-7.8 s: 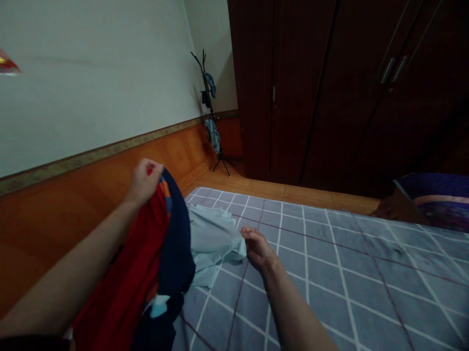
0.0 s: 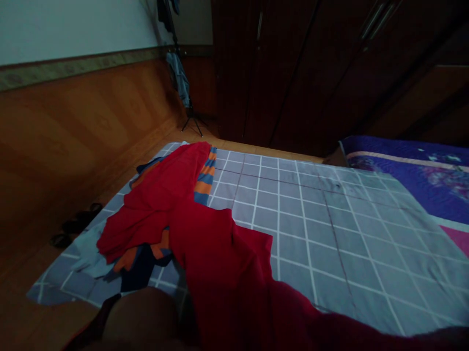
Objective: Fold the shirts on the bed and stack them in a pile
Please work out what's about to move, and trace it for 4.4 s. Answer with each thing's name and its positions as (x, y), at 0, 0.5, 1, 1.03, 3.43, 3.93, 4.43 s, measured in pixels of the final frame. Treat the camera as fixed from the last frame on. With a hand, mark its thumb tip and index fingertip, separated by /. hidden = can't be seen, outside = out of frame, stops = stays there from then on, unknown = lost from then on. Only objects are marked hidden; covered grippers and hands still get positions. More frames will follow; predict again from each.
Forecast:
red printed T-shirt: hidden hidden (252, 238) (248, 237) hidden hidden (272, 236)

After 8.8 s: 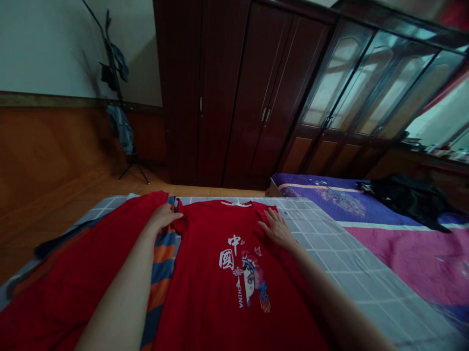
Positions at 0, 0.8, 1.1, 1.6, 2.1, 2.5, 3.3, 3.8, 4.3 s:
red printed T-shirt: (234, 278) (241, 273) (243, 274) (234, 273) (223, 275) (221, 272) (234, 280) (235, 281) (263, 344)
left hand: (183, 215)/(178, 215) (191, 204)/(191, 203) (211, 216)/(209, 219) (196, 217)/(193, 220) (198, 217)/(192, 218) (199, 220)/(192, 220) (217, 230)/(211, 214) unknown
right hand: (260, 223)/(263, 211) (260, 231)/(262, 220) (260, 231)/(262, 220) (241, 220)/(242, 219) (215, 208)/(219, 206) (212, 206)/(216, 203) (243, 219)/(243, 213) (261, 214)/(265, 215) (257, 217)/(263, 206)

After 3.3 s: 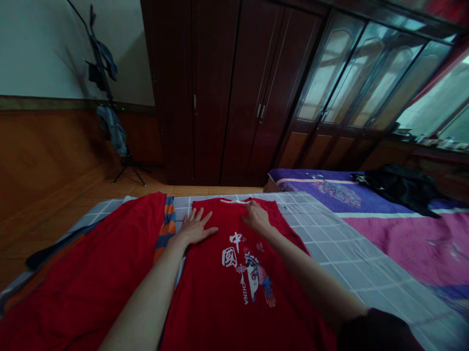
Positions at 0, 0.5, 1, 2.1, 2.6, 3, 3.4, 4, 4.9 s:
red printed T-shirt: (238, 278) (239, 279) (271, 340) (271, 340) (271, 340) (271, 340) (272, 338) (274, 331) (270, 337)
right hand: (243, 216)/(244, 210) (261, 210)/(265, 212) (258, 214)/(262, 202) outside unknown

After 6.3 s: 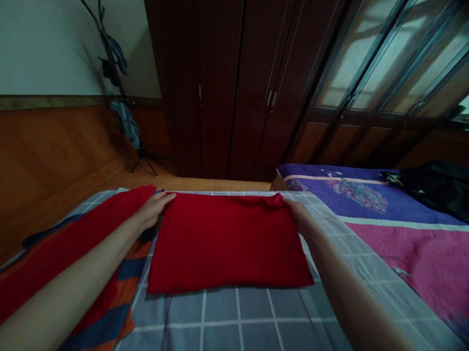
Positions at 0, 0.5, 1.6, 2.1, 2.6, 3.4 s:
left hand: (181, 199)/(179, 201) (183, 200)/(181, 197) (217, 227)/(220, 210) (200, 219)/(197, 204) (196, 214)/(192, 200) (165, 261)/(153, 270)
right hand: (279, 203)/(275, 208) (271, 204)/(271, 207) (239, 217)/(240, 202) (251, 216)/(258, 204) stops

